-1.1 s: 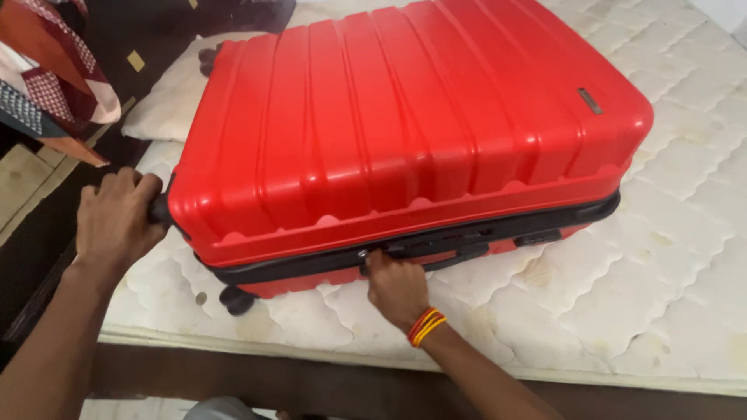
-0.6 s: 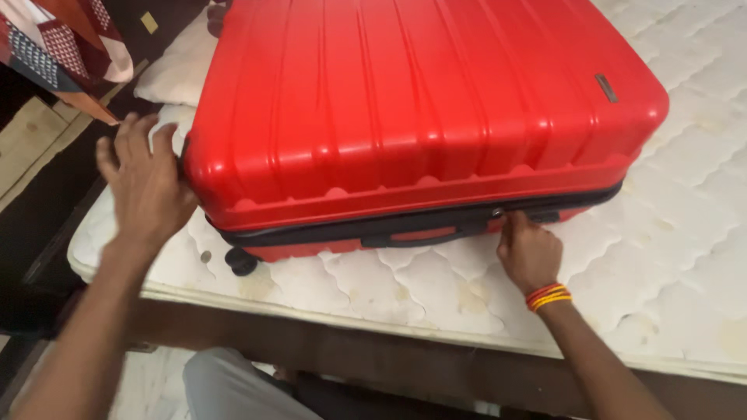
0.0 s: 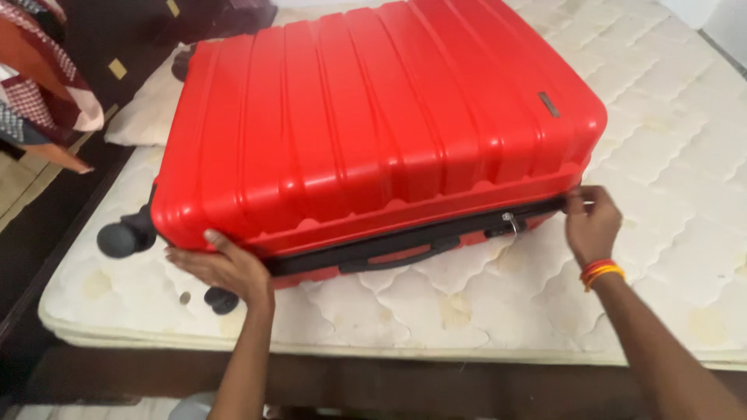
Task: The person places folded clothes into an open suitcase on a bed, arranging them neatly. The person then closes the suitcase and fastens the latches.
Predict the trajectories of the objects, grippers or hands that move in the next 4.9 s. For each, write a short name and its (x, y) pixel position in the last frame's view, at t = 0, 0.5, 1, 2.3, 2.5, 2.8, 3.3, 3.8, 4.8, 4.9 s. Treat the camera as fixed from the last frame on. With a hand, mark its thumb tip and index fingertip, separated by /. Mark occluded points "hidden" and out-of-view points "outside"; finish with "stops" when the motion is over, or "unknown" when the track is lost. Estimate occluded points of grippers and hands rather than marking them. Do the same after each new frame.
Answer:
red hard-shell suitcase: (373, 134) (366, 137) (336, 138) (331, 145) (335, 140) (347, 144) (338, 150) (375, 128) (375, 137) (377, 138)
left hand: (211, 234)/(168, 251) (186, 236)/(149, 247) (124, 169)/(103, 162) (521, 101)/(505, 77) (533, 121)/(521, 87) (539, 137)/(528, 100) (531, 139)/(524, 97) (536, 100)/(524, 68) (515, 186)/(525, 140) (515, 195)/(523, 147)
right hand: (575, 191)/(574, 194) (590, 190)/(572, 191) (526, 274)/(517, 266) (519, 101)/(509, 93) (496, 99)/(486, 97) (470, 115)/(459, 111) (476, 114)/(466, 106) (543, 136)/(529, 129) (528, 187)/(519, 179) (527, 189)/(518, 184)

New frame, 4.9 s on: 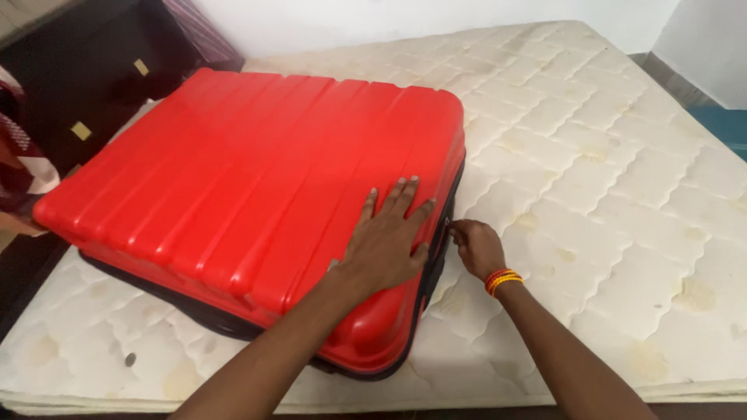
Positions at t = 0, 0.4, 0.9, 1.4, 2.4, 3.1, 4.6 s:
red hard-shell suitcase: (274, 204) (260, 200) (243, 214) (242, 222) (267, 216) (292, 206) (245, 181)
left hand: (423, 248)/(427, 198) (384, 352)/(411, 287) (379, 349)/(401, 286) (350, 344)/(356, 266) (254, 352)/(244, 341) (196, 307)/(187, 294) (94, 111)/(194, 86)
right hand: (458, 232)/(450, 226) (452, 246)/(446, 242) (433, 322)/(427, 313) (416, 386)/(410, 375) (295, 390)/(306, 368) (349, 319)/(374, 298) (487, 79)/(397, 76)

